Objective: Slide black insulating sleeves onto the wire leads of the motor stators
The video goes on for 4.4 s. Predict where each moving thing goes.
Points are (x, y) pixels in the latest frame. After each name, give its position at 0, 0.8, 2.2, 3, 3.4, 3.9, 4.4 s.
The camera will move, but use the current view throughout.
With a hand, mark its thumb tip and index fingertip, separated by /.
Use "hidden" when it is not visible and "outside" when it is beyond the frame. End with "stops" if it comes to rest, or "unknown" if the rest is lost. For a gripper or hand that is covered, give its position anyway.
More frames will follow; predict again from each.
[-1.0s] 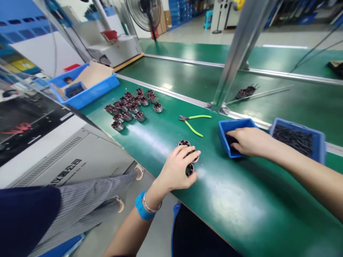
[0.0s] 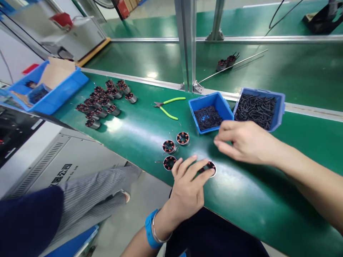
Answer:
copper-wound motor stator: (208, 169) (213, 168) (213, 169) (210, 172) (210, 174) (213, 175) (213, 175)
copper-wound motor stator: (183, 138) (183, 138) (183, 138) (183, 138) (183, 138) (184, 138) (200, 153)
left hand: (199, 176)/(216, 170) (218, 162)/(221, 161) (218, 163)/(220, 162) (217, 177)/(212, 160) (218, 180)/(209, 160) (184, 147)/(189, 139) (193, 159)/(207, 146)
right hand: (214, 141)/(216, 146) (226, 156)/(225, 159) (222, 159)/(223, 162) (221, 165)/(218, 165) (220, 176)/(213, 172) (210, 118)/(206, 117) (211, 116)/(210, 117)

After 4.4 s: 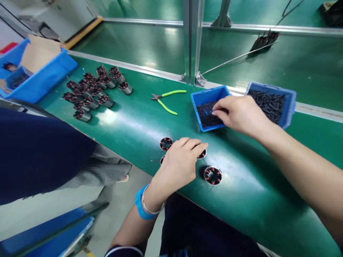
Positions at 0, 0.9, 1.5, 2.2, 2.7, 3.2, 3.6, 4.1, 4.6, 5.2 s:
copper-wound motor stator: (200, 152) (204, 161) (204, 161) (204, 161) (203, 160) (209, 161) (204, 160) stops
copper-wound motor stator: (163, 161) (163, 161) (163, 161) (163, 161) (163, 161) (163, 161) (170, 170) (182, 169) (185, 163) (185, 163)
left hand: (193, 158)/(208, 145) (210, 161)/(212, 150) (210, 161)/(211, 149) (208, 163)/(211, 152) (202, 165)/(204, 144) (209, 168)/(210, 152) (179, 172)/(173, 166) (191, 166)/(184, 154) (192, 162)/(194, 152) (193, 163)/(195, 151)
right hand: (214, 112)/(213, 114) (217, 150)/(220, 146) (216, 149)/(220, 146) (217, 151)/(214, 152) (208, 157)/(206, 158) (215, 154)/(206, 153) (200, 114)/(203, 114) (213, 120)/(215, 123) (198, 146)/(194, 151) (198, 146)/(191, 147)

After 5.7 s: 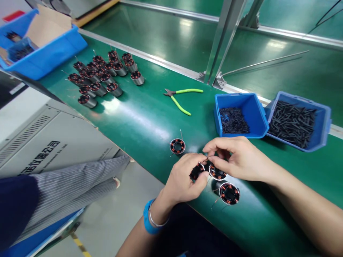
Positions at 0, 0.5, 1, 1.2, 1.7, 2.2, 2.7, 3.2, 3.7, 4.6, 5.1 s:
copper-wound motor stator: (197, 171) (194, 171) (195, 171) (196, 171) (195, 171) (221, 188) stops
copper-wound motor stator: (177, 146) (177, 146) (177, 146) (177, 146) (177, 146) (177, 146) (192, 153) (196, 170) stops
left hand: (206, 174)/(210, 160) (202, 173)/(198, 160) (203, 179)/(195, 154) (204, 180)/(196, 156) (203, 179)/(197, 156) (183, 165)/(186, 159) (199, 163)/(200, 150) (206, 165)/(211, 164) (204, 162)/(208, 163) stops
right hand: (213, 156)/(206, 156) (209, 160)/(208, 164) (200, 164)/(199, 167) (200, 163)/(200, 168) (210, 176)/(203, 180) (226, 123)/(223, 120) (227, 118)/(231, 120) (211, 157)/(210, 157) (211, 159)/(210, 155) (213, 159)/(212, 158) (211, 161)/(206, 161)

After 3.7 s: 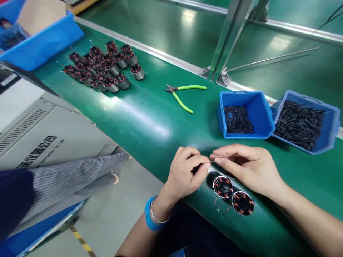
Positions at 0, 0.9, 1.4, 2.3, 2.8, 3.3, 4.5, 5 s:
copper-wound motor stator: (197, 168) (197, 169) (196, 170) (196, 170) (196, 169) (192, 167) (186, 146) (186, 146)
left hand: (207, 162)/(210, 163) (206, 162)/(210, 162) (206, 162)/(209, 163) (206, 161)/(210, 163) (205, 173)/(199, 157) (201, 176)/(192, 154) (237, 177)/(236, 160) (235, 175)/(235, 160)
right hand: (214, 160)/(214, 156) (216, 160)/(216, 159) (214, 161)/(209, 161) (216, 164)/(212, 165) (212, 161)/(210, 164) (202, 164)/(201, 165) (235, 164)/(232, 168) (269, 125)/(265, 124)

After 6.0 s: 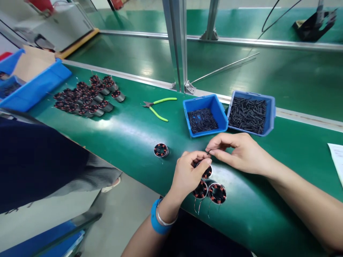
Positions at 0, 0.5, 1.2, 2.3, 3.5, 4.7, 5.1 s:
copper-wound motor stator: (217, 193) (217, 193) (217, 193) (217, 193) (217, 193) (228, 185) (226, 182)
copper-wound motor stator: (204, 170) (204, 170) (204, 170) (203, 171) (204, 158) stops
left hand: (209, 159)/(210, 160) (208, 164)/(206, 157) (204, 157)/(205, 156) (199, 162)/(197, 155) (198, 170)/(197, 159) (225, 190)/(226, 168) (231, 192)/(223, 157)
right hand: (211, 152)/(209, 154) (218, 151)/(211, 147) (215, 143)/(212, 144) (201, 151)/(202, 153) (243, 115)/(243, 109) (233, 158)/(239, 157) (239, 171)/(240, 172)

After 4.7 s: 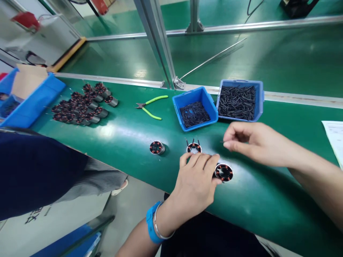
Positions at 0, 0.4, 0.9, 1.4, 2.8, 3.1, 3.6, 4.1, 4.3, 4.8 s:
copper-wound motor stator: (223, 173) (220, 171) (217, 164) (214, 167) (215, 167) (216, 167) (215, 166) (215, 167) stops
black insulating sleeve: hidden (228, 151) (229, 155) hidden (223, 163) stops
left hand: (220, 178)/(219, 157) (226, 179)/(214, 146) (214, 158)/(212, 134) (215, 161)/(207, 135) (212, 158)/(213, 144) (214, 157)/(210, 140) (215, 157)/(219, 158) (214, 160)/(215, 151) (218, 158)/(217, 143) (216, 158)/(215, 156)
right hand: (222, 146)/(229, 145) (227, 158)/(230, 159) (228, 160)/(232, 159) (234, 154)/(235, 154) (225, 148)/(217, 151) (217, 153)/(220, 159) (225, 150)/(214, 145) (223, 155)/(208, 146) (229, 116)/(222, 115) (235, 102)/(231, 102)

